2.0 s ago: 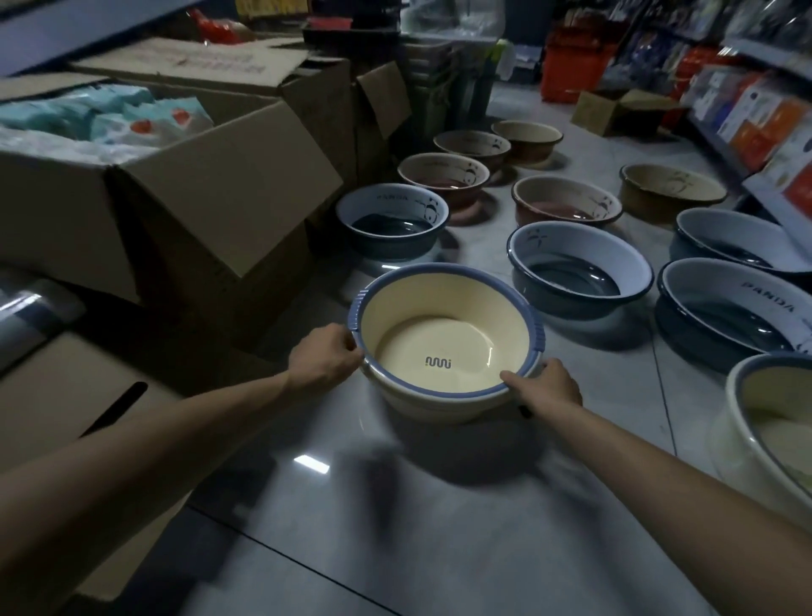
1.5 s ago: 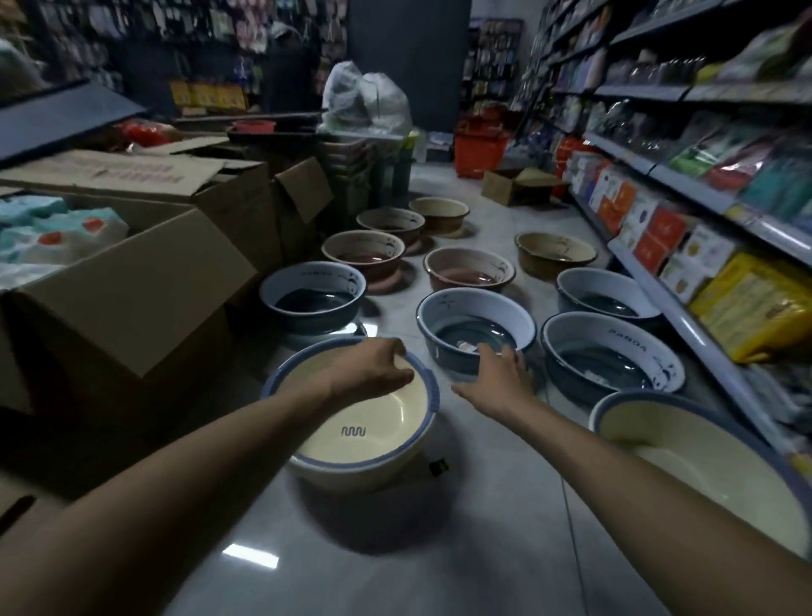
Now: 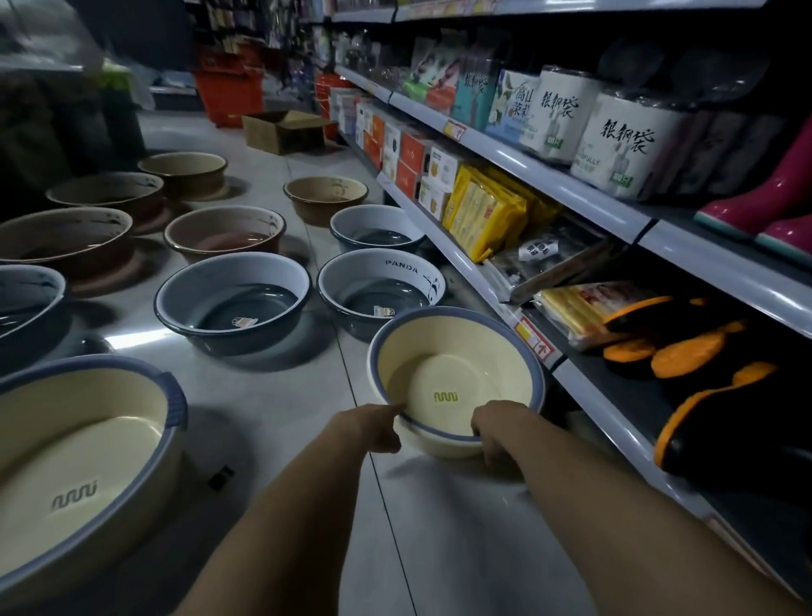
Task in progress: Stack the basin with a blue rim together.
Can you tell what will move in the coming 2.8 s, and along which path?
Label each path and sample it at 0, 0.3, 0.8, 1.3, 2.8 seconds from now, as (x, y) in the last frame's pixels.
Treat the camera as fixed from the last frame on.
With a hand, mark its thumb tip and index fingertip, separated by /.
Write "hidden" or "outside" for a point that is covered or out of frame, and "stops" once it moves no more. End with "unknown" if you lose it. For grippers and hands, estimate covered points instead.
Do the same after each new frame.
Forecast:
cream basin with blue rim: (455, 378) (451, 376) (423, 369) (345, 365) (81, 358)
left hand: (392, 447)/(402, 399) (400, 418)/(396, 407) (355, 374)/(337, 359) (285, 389)/(277, 389) outside
right hand: (491, 446)/(486, 430) (480, 441)/(472, 427) (407, 411)/(393, 393) (342, 415)/(384, 370) (159, 363)/(176, 347)

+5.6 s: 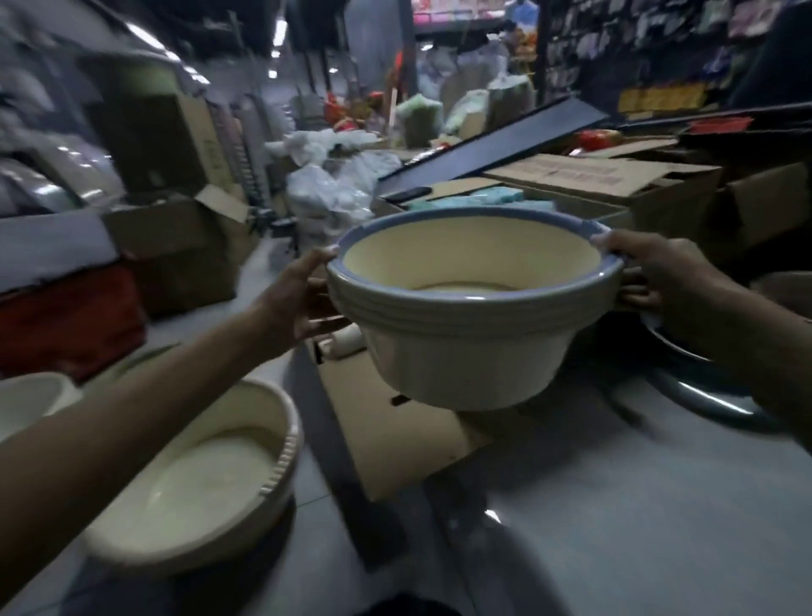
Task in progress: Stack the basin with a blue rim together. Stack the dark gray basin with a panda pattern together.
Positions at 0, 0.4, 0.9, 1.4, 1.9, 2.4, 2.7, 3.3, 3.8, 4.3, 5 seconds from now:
cream basin with blue rim: (469, 356) (224, 409) hidden hidden hidden hidden hidden hidden hidden hidden hidden
cream basin with blue rim: (472, 273) (165, 322) outside outside outside outside outside hidden hidden hidden hidden
left hand: (343, 253)/(360, 288) (30, 336)/(73, 354) outside outside outside outside (182, 430)/(181, 398) (774, 373)/(757, 332) outside outside outside
right hand: (592, 239)/(592, 252) (306, 282)/(319, 291) (2, 471)/(2, 454) (40, 584)/(39, 578) (36, 597)/(35, 583) (54, 555)/(49, 503) (269, 441)/(262, 393) (793, 434)/(793, 393) outside outside outside

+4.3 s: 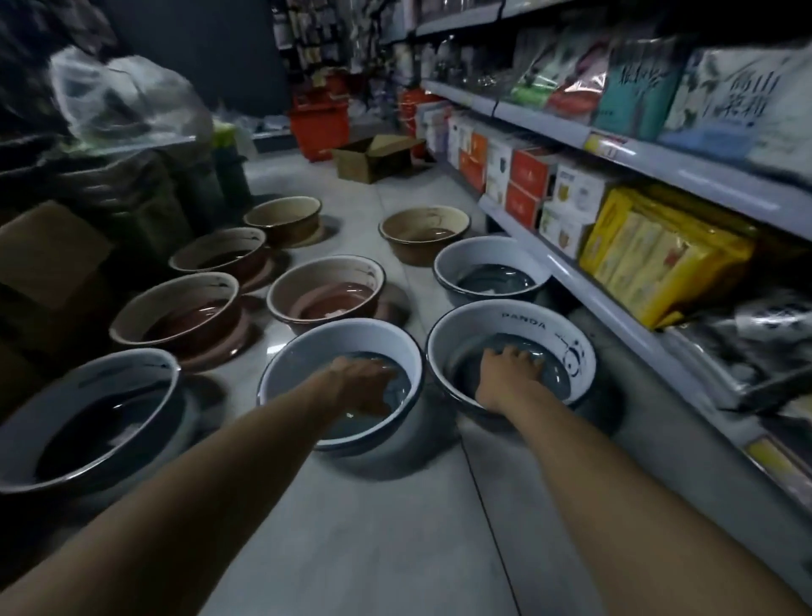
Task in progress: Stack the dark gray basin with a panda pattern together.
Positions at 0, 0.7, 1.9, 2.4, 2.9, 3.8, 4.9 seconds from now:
dark gray panda basin: (340, 384) (340, 384) (343, 402) (345, 406) (352, 459) hidden hidden
dark gray panda basin: (510, 358) (510, 358) (513, 354) (425, 302) (338, 386) (335, 395) (351, 383)
left hand: (385, 411)/(393, 381) (391, 353)/(379, 336) (355, 465)/(358, 452) (312, 392)/(310, 398) (241, 424)/(241, 430) (267, 417)/(260, 418) (391, 331)/(387, 311)
right hand: (484, 390)/(500, 351) (432, 362)/(434, 323) (492, 381)/(492, 377) (413, 371)/(399, 364) (370, 430)/(351, 430) (361, 437)/(385, 413) (470, 316)/(468, 278)

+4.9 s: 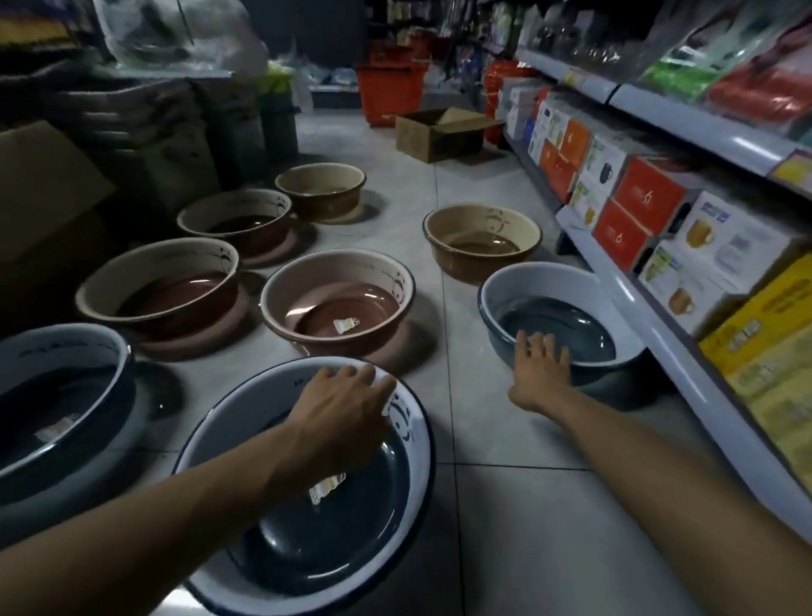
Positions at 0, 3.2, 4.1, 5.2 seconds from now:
dark gray panda basin: (561, 320) (213, 469) (229, 469) hidden
dark gray panda basin: (53, 406) (53, 406) (30, 401) (210, 464)
left hand: (391, 413)/(393, 374) (47, 533)/(38, 545) outside outside
right hand: (515, 386)/(525, 331) (301, 490)/(299, 485) (277, 494)/(289, 478) (264, 487)/(292, 445)

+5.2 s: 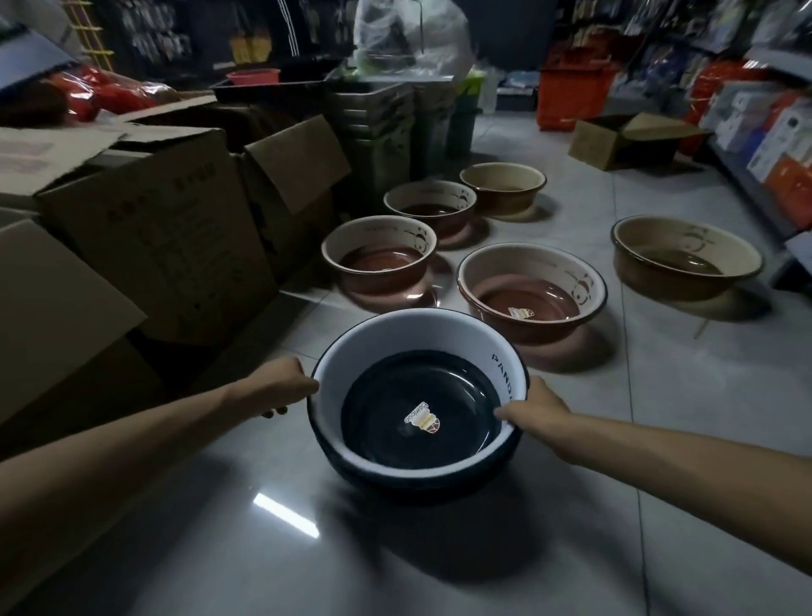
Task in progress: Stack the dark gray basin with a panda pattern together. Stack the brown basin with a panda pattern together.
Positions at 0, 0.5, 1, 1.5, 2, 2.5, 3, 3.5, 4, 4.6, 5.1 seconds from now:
dark gray panda basin: (417, 396) (419, 398) (385, 353) outside hidden hidden hidden hidden hidden hidden hidden
left hand: (318, 386)/(301, 392) (337, 431)/(334, 434) (276, 400)/(276, 412) outside unknown
right hand: (496, 420)/(505, 397) (502, 439)/(501, 427) (490, 374)/(485, 363) (218, 567)/(206, 549) outside outside outside (321, 275)/(399, 304) outside outside (661, 2)/(666, 37)

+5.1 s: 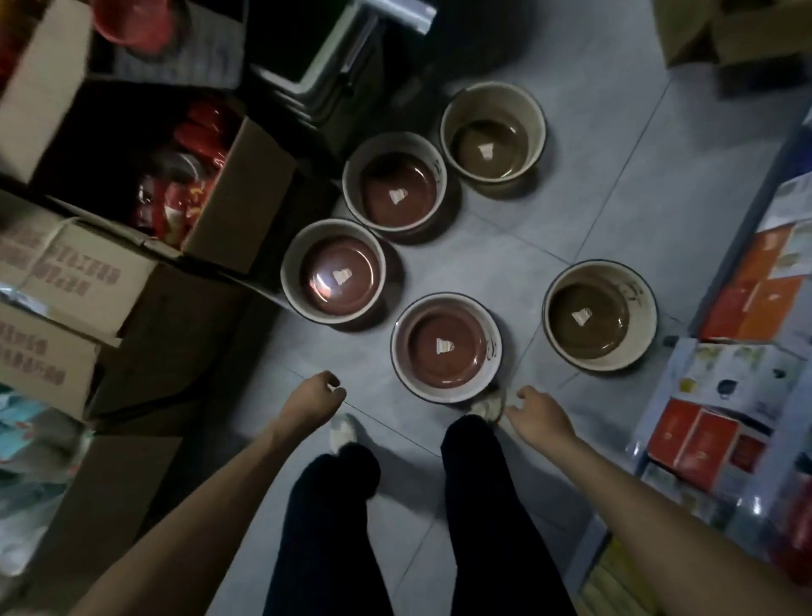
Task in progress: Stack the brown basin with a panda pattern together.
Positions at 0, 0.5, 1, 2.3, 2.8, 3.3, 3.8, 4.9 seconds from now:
brown panda basin: (334, 272) (334, 272) (336, 267) (447, 333) (451, 346) (462, 321) (467, 293) (462, 279)
left hand: (340, 391)/(336, 388) (371, 362)/(373, 368) (310, 302)/(300, 308) (391, 321)/(385, 328) (406, 338)/(402, 335) (409, 301)/(409, 296) (425, 267)/(423, 268) (388, 220)/(386, 228)
right hand: (506, 407)/(517, 399) (444, 355)/(443, 356) (368, 291)/(386, 285) (487, 362)/(495, 357) (488, 374)/(500, 369) (504, 354)/(506, 349) (493, 322)/(506, 327) (431, 272)/(437, 268)

